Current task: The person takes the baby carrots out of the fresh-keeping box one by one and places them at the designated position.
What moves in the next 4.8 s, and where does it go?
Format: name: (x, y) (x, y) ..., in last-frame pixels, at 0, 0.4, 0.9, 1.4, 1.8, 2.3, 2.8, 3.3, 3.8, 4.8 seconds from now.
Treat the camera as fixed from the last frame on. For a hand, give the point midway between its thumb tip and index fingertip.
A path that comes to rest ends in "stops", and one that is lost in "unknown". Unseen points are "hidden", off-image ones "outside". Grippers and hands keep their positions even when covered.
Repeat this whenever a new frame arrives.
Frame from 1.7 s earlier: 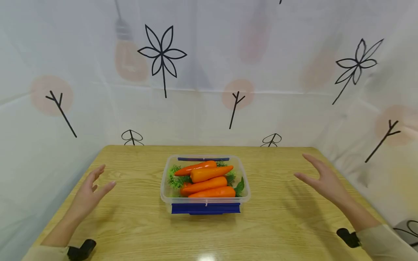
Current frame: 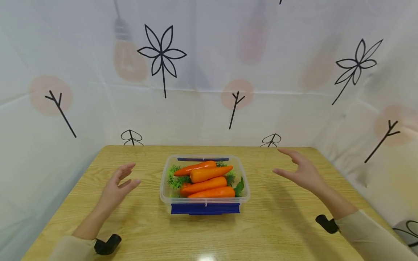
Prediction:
left hand: (142, 173) (152, 176) (167, 181) (173, 187) stops
right hand: (283, 160) (276, 159) (266, 158) (258, 159) (251, 159) (241, 155) (232, 156) (221, 157) (212, 162) (209, 178)

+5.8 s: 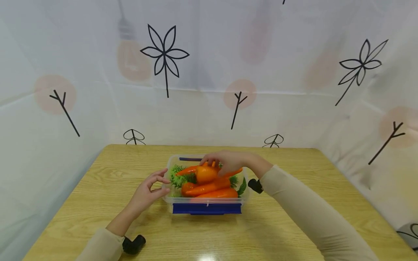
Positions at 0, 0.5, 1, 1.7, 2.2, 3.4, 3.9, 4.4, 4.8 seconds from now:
orange carrot with green top: (215, 173) (223, 167) (236, 165) (249, 164) (255, 167) (258, 176) (257, 179) (257, 178) (256, 174)
right hand: (214, 172) (223, 164) (234, 160) (248, 157) (256, 157) (263, 166) (261, 168) (263, 169) (265, 168)

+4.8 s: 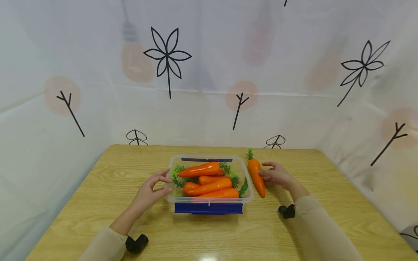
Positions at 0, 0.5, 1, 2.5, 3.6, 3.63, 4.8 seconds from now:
right hand: (267, 169) (272, 161) (272, 153) (235, 149) (204, 164) (204, 164) (195, 173)

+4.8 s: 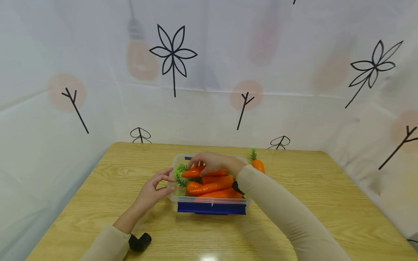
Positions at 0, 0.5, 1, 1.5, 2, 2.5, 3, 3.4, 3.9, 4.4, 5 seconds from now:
orange carrot with green top: (203, 172) (199, 161) (197, 149) (210, 155) (202, 165) (209, 172) (213, 174) (214, 168) (219, 163) (232, 165) (248, 169)
right hand: (199, 172) (194, 157) (201, 138) (225, 145) (221, 161) (219, 173) (213, 172) (214, 166) (218, 161) (232, 162) (249, 163)

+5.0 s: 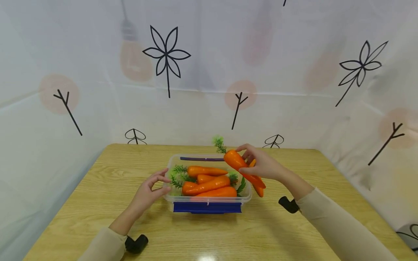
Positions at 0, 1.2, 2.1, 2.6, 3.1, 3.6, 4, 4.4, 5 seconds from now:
orange carrot with green top: (243, 167) (268, 169) (269, 173) stops
right hand: (244, 162) (270, 159) (276, 164) (274, 168) (273, 169) (278, 168) (280, 160) (277, 155) (263, 154)

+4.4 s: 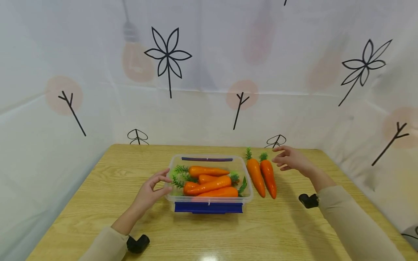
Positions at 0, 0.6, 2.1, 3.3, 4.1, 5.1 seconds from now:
orange carrot with green top: (211, 185) (211, 185) (211, 185) (211, 185) (210, 186) (197, 161)
right hand: (279, 156) (264, 154) (227, 162) (209, 180) (207, 188) (195, 147)

